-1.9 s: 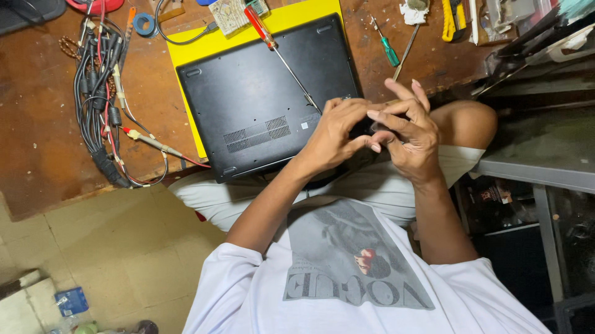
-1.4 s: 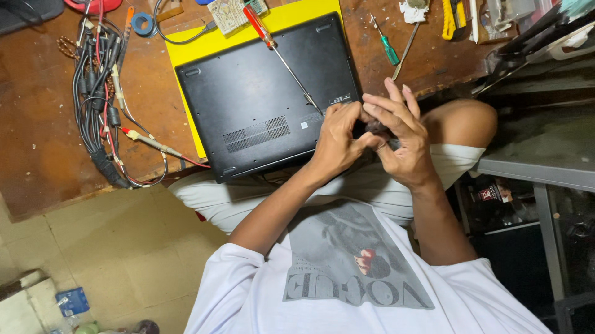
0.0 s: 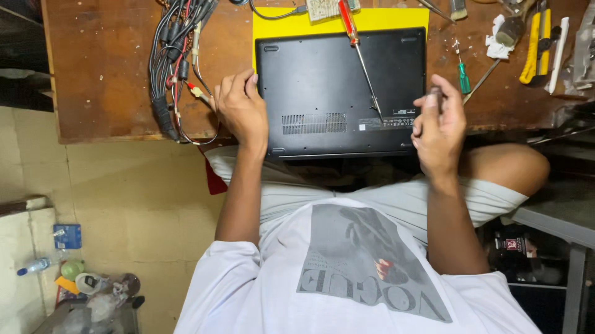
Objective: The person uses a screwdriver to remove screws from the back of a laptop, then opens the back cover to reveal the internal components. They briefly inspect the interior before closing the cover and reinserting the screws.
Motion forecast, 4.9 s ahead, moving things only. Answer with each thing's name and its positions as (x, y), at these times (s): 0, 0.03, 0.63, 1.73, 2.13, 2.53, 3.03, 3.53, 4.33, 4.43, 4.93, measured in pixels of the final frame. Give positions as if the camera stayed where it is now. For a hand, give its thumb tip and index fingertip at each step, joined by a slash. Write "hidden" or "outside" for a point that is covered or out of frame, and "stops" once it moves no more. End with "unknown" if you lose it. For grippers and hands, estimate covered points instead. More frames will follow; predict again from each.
dark brown-handled screwdriver: (435, 100) (425, 99) (395, 98) (365, 93) (355, 102) (361, 96) (355, 97) (360, 94) (358, 92) (359, 89) (372, 78)
left hand: (256, 77)/(256, 75) (250, 79)/(250, 76) (239, 78)/(238, 74) (290, 92)/(293, 87) (347, 112)/(356, 103) (370, 113)/(368, 86) (371, 103)/(354, 97) (362, 104)/(357, 94) (360, 102)/(355, 95) (365, 104)/(351, 89) (354, 107)/(347, 103)
right hand: (430, 99)/(435, 80) (419, 96)/(423, 78) (373, 96)/(384, 92) (348, 97)/(357, 81) (342, 106)/(339, 102) (366, 92)/(355, 70) (356, 104)/(353, 75) (361, 93)/(348, 68) (353, 96)/(350, 63) (346, 102)/(356, 63) (368, 84)/(383, 43)

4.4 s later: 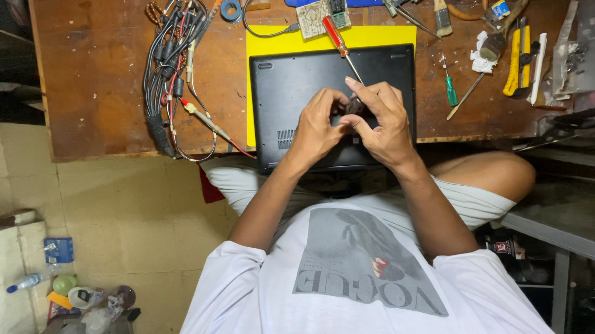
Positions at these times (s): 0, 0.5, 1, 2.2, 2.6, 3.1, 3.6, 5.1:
black laptop: (333, 108) (333, 108) (333, 108) (335, 110) (334, 107) (339, 72) (351, 78) (367, 108)
dark brown-handled screwdriver: (354, 106) (366, 97) (428, 77) (429, 90) stops
left hand: (360, 119)/(347, 105) (350, 122)/(343, 118) (235, 92)/(237, 88) (272, 53)/(236, 57) (266, 48)/(247, 59) (216, 34)/(213, 30) (232, 117)/(243, 111) (269, 169)/(290, 156)
right hand: (342, 118)/(352, 81) (364, 103)/(377, 65) (423, 76)/(436, 46) (431, 87)/(439, 86) (397, 63)/(417, 64) (462, 21)/(456, 22) (488, 2)/(471, 27) (508, 57)/(488, 44)

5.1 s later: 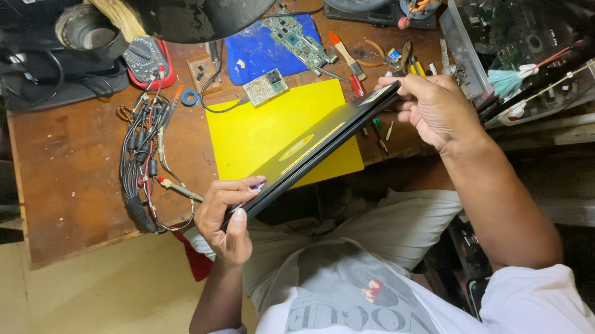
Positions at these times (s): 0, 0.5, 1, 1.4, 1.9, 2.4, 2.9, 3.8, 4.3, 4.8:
black laptop: (314, 148) (313, 153) (295, 147) (287, 139) (267, 144) (266, 130) (261, 125) (290, 148) stops
left hand: (240, 212)/(257, 198) (246, 213)/(263, 200) (225, 193)/(246, 180) (207, 189)/(239, 166) (193, 160)/(218, 149) (184, 143)/(204, 128) (157, 129)/(175, 123) (196, 113)/(214, 125) (207, 122)/(221, 114) (266, 121)/(250, 115)
right hand: (396, 90)/(382, 85) (381, 105)/(385, 75) (295, 147)/(365, 90) (233, 184)/(271, 112) (275, 112)/(273, 91) (307, 89)/(319, 58) (300, 82)/(311, 49) (301, 101)/(315, 85) (297, 105)/(311, 90) (295, 113)/(305, 96)

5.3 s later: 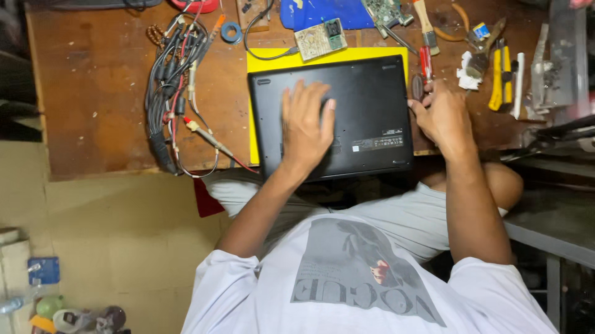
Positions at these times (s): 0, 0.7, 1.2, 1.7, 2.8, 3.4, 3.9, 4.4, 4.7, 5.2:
dark brown-handled screwdriver: (417, 89) (254, 111) (257, 111) (256, 113) (252, 117) (250, 120) (258, 109) (399, 67) (405, 58) (416, 54)
left hand: (332, 102)/(328, 87) (255, 137)/(250, 124) (260, 129)/(255, 111) (268, 113)/(252, 115) (257, 116)/(255, 105) (252, 119)/(247, 113) (266, 122)/(256, 121) (240, 116)/(239, 106) (271, 132)/(265, 121) (330, 185)/(281, 125)
right hand: (412, 103)/(425, 91) (260, 117)/(250, 93) (247, 123)/(230, 117) (253, 114)/(234, 107) (266, 110)/(230, 95) (246, 122)/(226, 100) (261, 108)/(239, 81) (381, 63)/(390, 52) (377, 73)/(398, 52) (391, 66)/(398, 53)

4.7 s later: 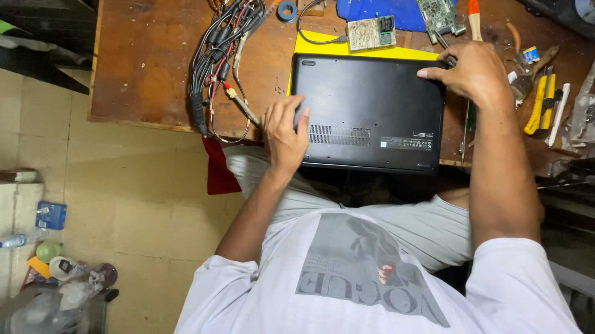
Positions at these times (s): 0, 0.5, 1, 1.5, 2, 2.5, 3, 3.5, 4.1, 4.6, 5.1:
dark brown-handled screwdriver: (450, 61) (462, 58) (463, 59) (467, 51) (361, 108) (349, 113) (348, 115) (347, 116) (349, 116) (359, 114) (352, 114)
left hand: (307, 109)/(303, 99) (351, 175)/(316, 106) (341, 56)/(336, 59) (356, 41)/(344, 41) (351, 47)/(343, 45) stops
right hand: (419, 73)/(442, 58) (434, 69)/(442, 58) (436, 64)/(443, 57) (446, 41)/(447, 42) (354, 106)/(357, 100) (358, 120)/(335, 102) (366, 116)/(340, 102) (370, 126)/(341, 101) (365, 121)/(340, 102) (343, 119)/(340, 105) (338, 138)/(335, 105)

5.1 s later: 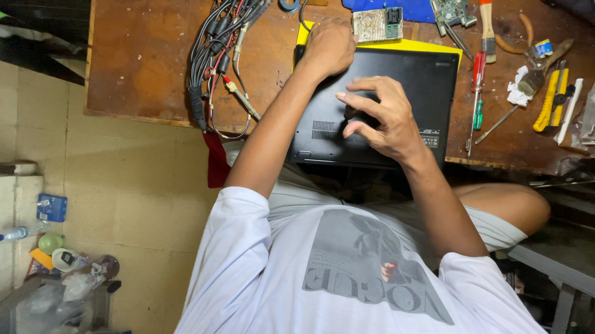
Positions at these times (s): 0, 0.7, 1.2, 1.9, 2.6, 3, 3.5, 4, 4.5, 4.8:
dark brown-handled screwdriver: (358, 107) (357, 106) (356, 106) (422, 73) (474, 52) (478, 49) (481, 65) (485, 82) (477, 72) (478, 76)
left hand: (356, 35)/(347, 33) (356, 34)/(347, 29) (350, 52)/(346, 47) (309, 89)/(309, 89) (363, 86)/(364, 69) (377, 27)/(360, 35) (372, 27)/(358, 32) (368, 28)/(359, 41) (323, 23)/(339, 17) (317, 77)/(306, 36)
right hand: (343, 131)/(341, 97) (378, 114)/(343, 95) (359, 113)/(346, 91) (433, 50)/(429, 33) (436, 57)/(469, 60) (442, 52)/(468, 56) (446, 45)/(477, 53) (445, 49)/(481, 50) (446, 66)/(478, 71) (446, 77)/(470, 74)

